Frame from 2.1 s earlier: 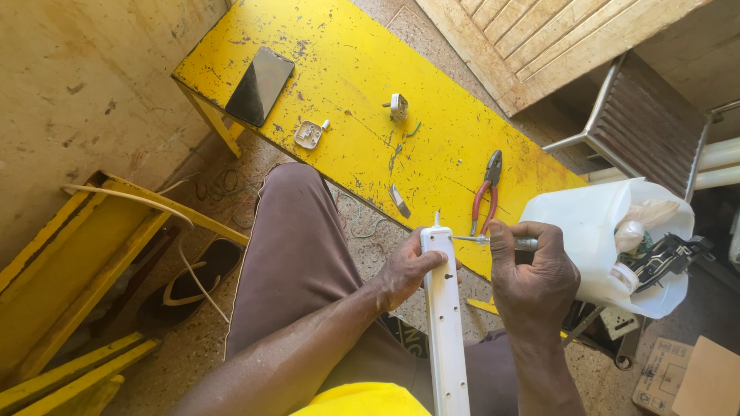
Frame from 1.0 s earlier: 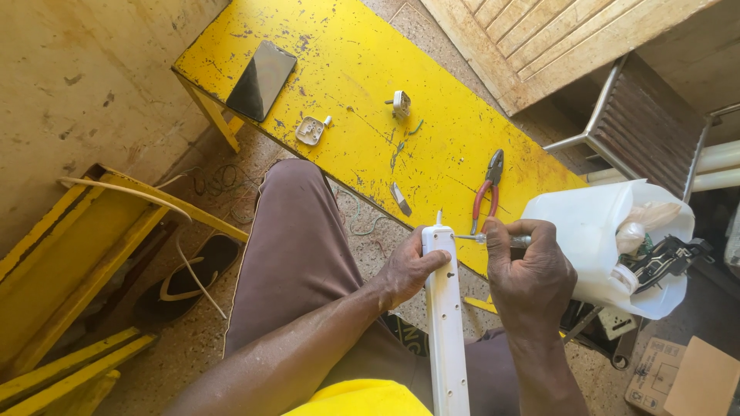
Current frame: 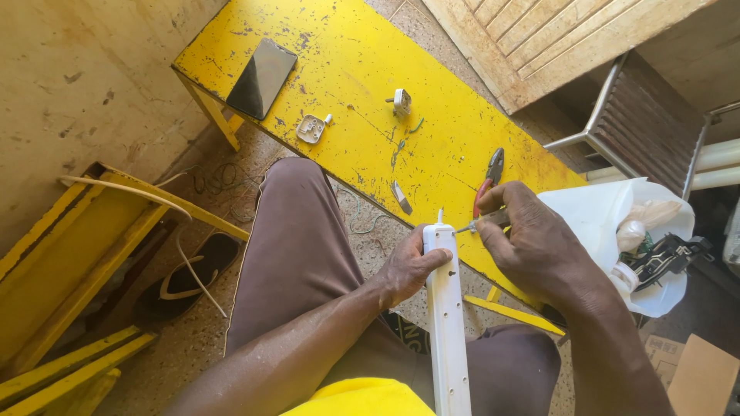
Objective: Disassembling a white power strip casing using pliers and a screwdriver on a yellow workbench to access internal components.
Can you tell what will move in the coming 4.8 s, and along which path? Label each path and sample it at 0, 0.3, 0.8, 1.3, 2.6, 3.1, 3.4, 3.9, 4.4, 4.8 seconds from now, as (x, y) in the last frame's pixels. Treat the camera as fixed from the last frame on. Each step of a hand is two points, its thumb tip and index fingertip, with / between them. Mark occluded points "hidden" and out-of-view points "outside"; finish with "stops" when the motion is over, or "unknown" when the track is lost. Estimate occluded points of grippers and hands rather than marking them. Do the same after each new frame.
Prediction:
clear-handled screwdriver: (483, 223) (484, 225) (488, 228) (487, 227) (502, 226) (512, 234) (523, 247) (532, 311) (513, 329) (504, 325)
right hand: (482, 220)/(482, 202) (479, 215)/(485, 209) (482, 225)/(483, 211) (475, 211)/(480, 207) (495, 215)/(518, 207) (516, 219)/(540, 215) (529, 228)/(546, 232) (538, 295)/(559, 295) (517, 314)/(535, 315) (508, 308)/(525, 312)

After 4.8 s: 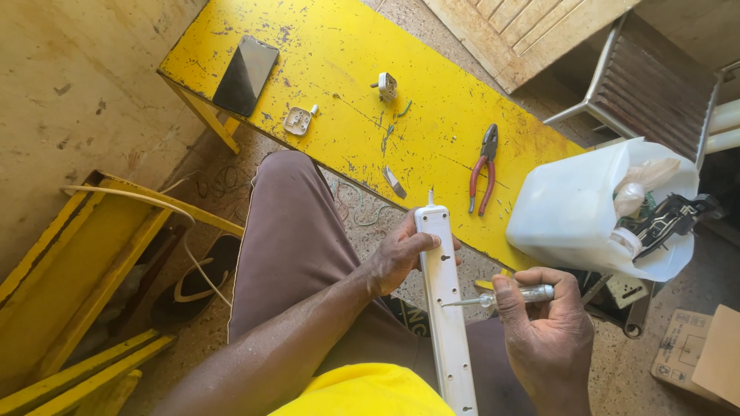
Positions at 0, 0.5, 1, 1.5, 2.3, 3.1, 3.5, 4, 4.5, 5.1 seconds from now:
clear-handled screwdriver: (498, 298) (496, 293) (494, 291) (493, 286) (504, 297) (507, 308) (496, 315) (491, 316) (490, 314) (492, 309)
left hand: (434, 237)/(440, 216) (436, 236)/(440, 215) (437, 236)/(440, 214) (438, 237)/(440, 215) (455, 298)/(443, 225) (447, 285)/(445, 227) stops
right hand: (501, 280)/(519, 284) (498, 274)/(514, 279) (496, 273)/(513, 276) (494, 265)/(512, 270) (504, 275)/(523, 287) (505, 307)/(524, 298) (499, 317)/(510, 306) (489, 314)/(507, 309) (482, 310)/(505, 307) (469, 300)/(487, 285)

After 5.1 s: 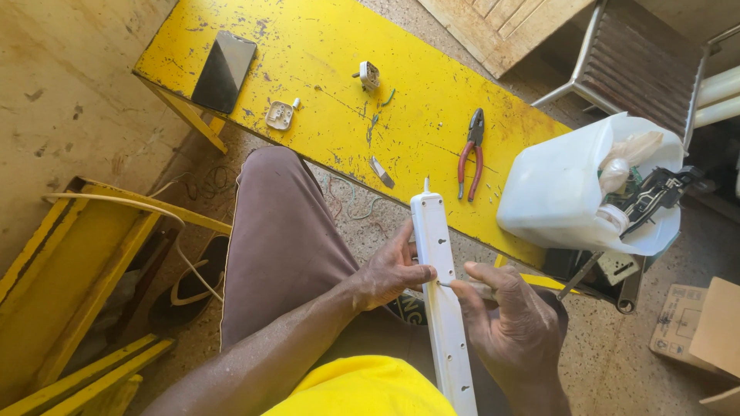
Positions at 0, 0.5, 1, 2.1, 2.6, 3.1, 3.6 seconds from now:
clear-handled screwdriver: (479, 292) (473, 290) (479, 294) (471, 289) (468, 285) (467, 277) (469, 275)
right hand: (456, 285)/(473, 269) (480, 296)/(482, 276) (491, 299)/(495, 279) (463, 298)/(465, 270) (459, 279)/(466, 264) (447, 263)/(456, 252) (448, 269)/(470, 253)

